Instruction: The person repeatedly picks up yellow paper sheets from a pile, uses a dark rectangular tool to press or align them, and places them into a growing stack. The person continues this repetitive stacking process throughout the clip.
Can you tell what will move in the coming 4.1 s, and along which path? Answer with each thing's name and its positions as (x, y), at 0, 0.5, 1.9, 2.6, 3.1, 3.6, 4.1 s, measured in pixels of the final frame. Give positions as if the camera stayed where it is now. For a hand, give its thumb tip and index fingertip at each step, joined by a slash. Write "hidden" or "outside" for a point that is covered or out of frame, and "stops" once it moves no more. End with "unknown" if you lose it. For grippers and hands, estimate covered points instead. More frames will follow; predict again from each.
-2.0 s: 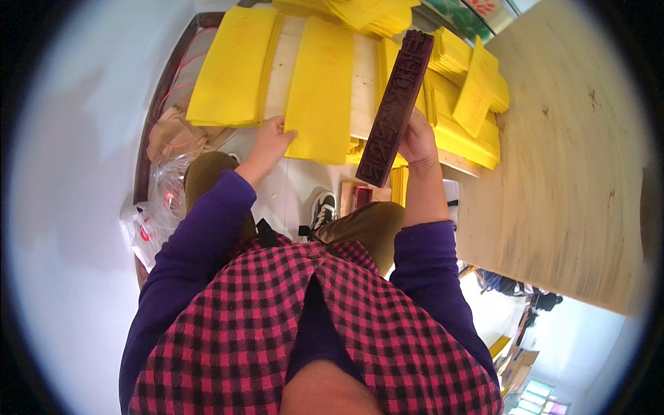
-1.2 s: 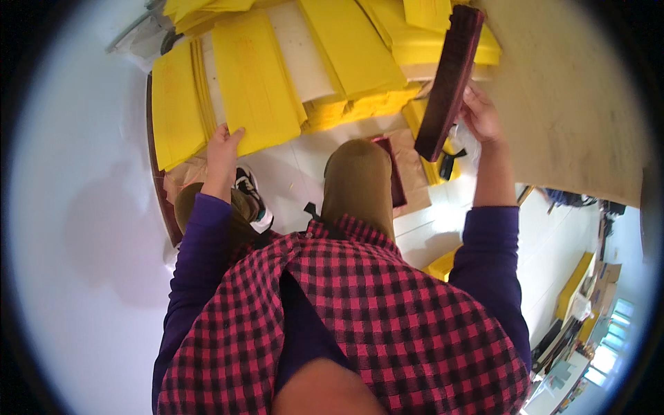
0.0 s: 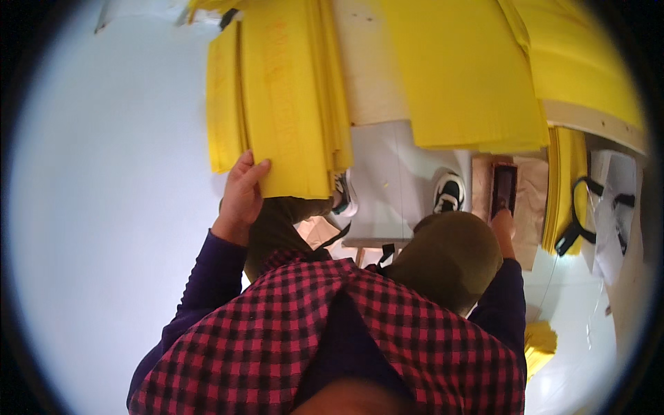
dark red wooden stamp block: (503, 197) (504, 195) (525, 239) (541, 254) (573, 275) (419, 94) (314, 76)
yellow paper sheet: (284, 95) (292, 97) (291, 49) (291, 49) hidden hidden hidden
yellow paper sheet: (467, 67) (467, 67) (454, 16) (339, 43) (306, 88) (303, 91) (303, 93)
left hand: (265, 162)/(271, 148) (267, 159)/(270, 146) (435, 35)/(422, 27) (330, 68)/(331, 39) (296, 112)/(298, 91) (312, 155)/(324, 146) (318, 165)/(335, 163)
right hand: (499, 214)/(503, 215) (502, 212)/(506, 213) (521, 244)/(524, 252) (538, 260)/(540, 267) (571, 285)/(570, 291) (419, 111)/(491, 142) (296, 60)/(331, 59)

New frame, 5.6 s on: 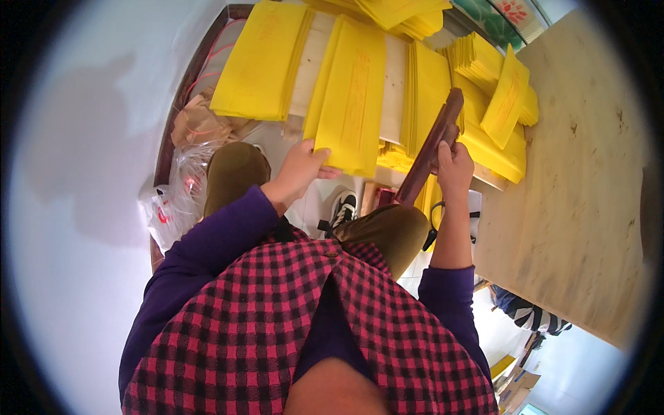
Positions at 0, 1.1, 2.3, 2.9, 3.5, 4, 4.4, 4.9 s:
dark red wooden stamp block: (430, 147) (464, 164) (434, 107) (426, 110) (486, 158) (484, 212) (485, 213) (489, 203)
yellow paper sheet: (353, 95) (371, 79) (371, 79) (371, 79) (371, 79) (371, 79) (371, 79) hidden
yellow paper sheet: (431, 93) (431, 93) (427, 107) (428, 109) (429, 106) (431, 102) (371, 97) (343, 91)
left hand: (329, 147)/(333, 147) (418, 123)/(411, 119) (410, 128)/(404, 120) (414, 128)/(408, 122) (417, 119)/(416, 117) (427, 98)/(428, 94) (364, 91)/(371, 83) (332, 86)/(330, 77)
right hand: (440, 139)/(442, 147) (475, 163)/(470, 169) (437, 96)/(443, 100) (427, 98)/(434, 102) (492, 158)/(494, 165) (492, 216)/(490, 220) (493, 217)/(490, 220) (498, 207)/(495, 212)

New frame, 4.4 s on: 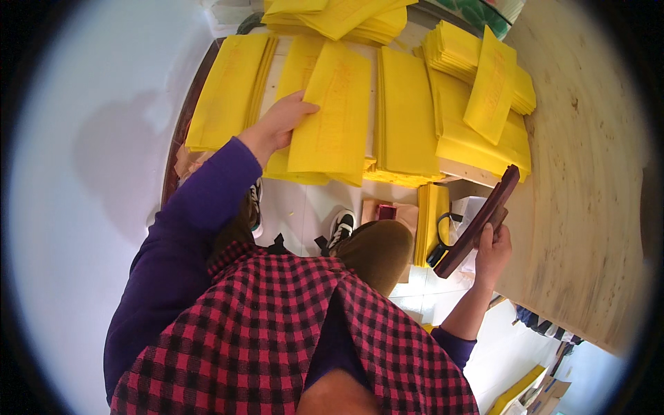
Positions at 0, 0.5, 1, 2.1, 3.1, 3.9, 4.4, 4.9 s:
dark red wooden stamp block: (479, 221) (481, 210) (463, 159) (412, 108) (411, 105) (402, 256) (379, 238) (377, 235)
yellow paper sheet: (334, 112) (309, 110) (311, 90) stops
yellow paper sheet: (408, 109) (408, 109) (408, 109) (410, 112) (409, 113) (408, 124) (401, 142) (403, 135)
left hand: (319, 107)/(329, 97) (291, 108)/(292, 99) (373, 112)/(373, 104) (390, 111)/(387, 109) (386, 113)/(383, 108) (394, 108)/(392, 107) (387, 92)/(389, 96) (386, 94)/(388, 95)
right hand: (489, 225)/(487, 229) (491, 213)/(489, 219) (472, 159)/(477, 165) (412, 97)/(423, 100) (414, 94)/(424, 100) (403, 258)/(411, 259) (383, 245)/(385, 247) (378, 242)/(379, 243)

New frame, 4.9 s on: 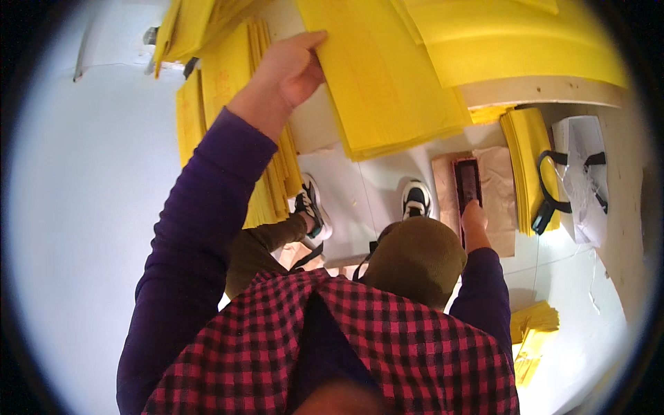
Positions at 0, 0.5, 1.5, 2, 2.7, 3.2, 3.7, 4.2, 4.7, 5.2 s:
dark red wooden stamp block: (469, 195) (467, 197) (464, 210) (467, 210) (464, 196) (463, 192) (428, 324) (260, 88) (303, 41) (311, 36)
yellow paper sheet: (379, 78) (295, 98) (235, 131) stops
left hand: (323, 33)/(337, 30) (262, 68)/(278, 53) (218, 127)/(225, 115) (219, 131)/(225, 121) (186, 144)/(185, 128) (176, 153)/(172, 130) (241, 207)/(245, 186) (342, 239)/(355, 229) (345, 246)/(356, 240) (344, 240)/(354, 234)
right hand: (471, 205)/(474, 205) (478, 212)/(486, 210) (485, 216)/(494, 214) (484, 215)/(489, 213) (473, 206)/(477, 206) (471, 207)/(478, 207) (517, 241)/(530, 243) (425, 19)/(480, 17) (368, 8)/outside (366, 6)/outside

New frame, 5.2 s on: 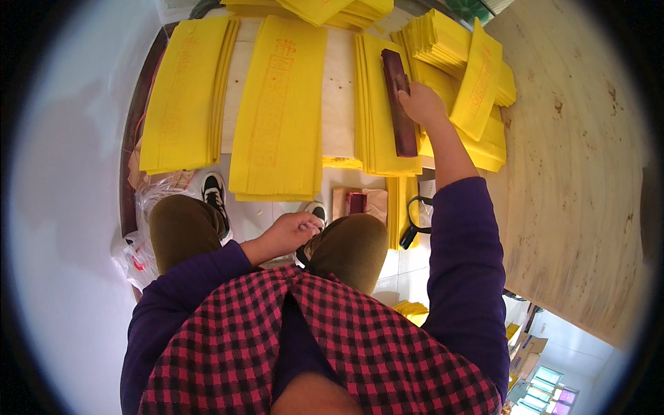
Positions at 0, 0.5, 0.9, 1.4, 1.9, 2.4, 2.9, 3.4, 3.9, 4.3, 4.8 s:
dark red wooden stamp block: (399, 103) (393, 107) (394, 107) (436, 105) (457, 226) (383, 252) (362, 221) (357, 207) stops
left hand: (314, 231)/(320, 227) (311, 226)/(313, 222) (309, 227)/(312, 225) (304, 233)/(308, 228) (311, 233)/(314, 228) (283, 235)/(286, 231) (264, 235)/(266, 232) (267, 235)/(267, 230) (244, 226)/(248, 223) (235, 168)/(238, 167) (258, 154)/(249, 147)
right hand: (401, 92)/(410, 95) (393, 98)/(402, 101) (393, 96)/(402, 100) (442, 93)/(448, 101) (447, 221)/(454, 218) (373, 248)/(377, 247) (358, 232)/(358, 233) (361, 232)/(363, 233) (406, 195)/(402, 192) (328, 128)/(332, 121) (321, 111)/(322, 107)

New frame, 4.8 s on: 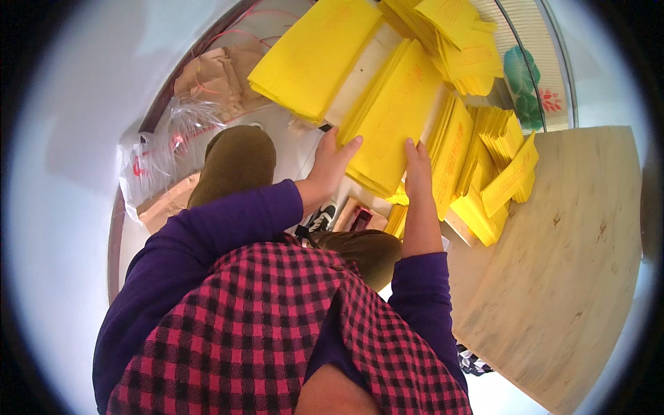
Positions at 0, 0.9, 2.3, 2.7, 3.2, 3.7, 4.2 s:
stack of stamped yellow paper sheets: (392, 117) (394, 119) (485, 149) (484, 113) (475, 114) (480, 114) (476, 106)
left hand: (361, 141)/(339, 127) (394, 111)/(368, 93) (469, 160)/(484, 122) (467, 120)/(475, 76) (451, 124)/(461, 64) (457, 129)/(472, 52) (460, 118)/(475, 41)
right hand: (410, 138)/(406, 133) (418, 112)/(408, 117) (484, 173)/(495, 156) (468, 131)/(488, 118) (464, 131)/(472, 116) (462, 143)/(468, 115) (472, 144)/(472, 108)

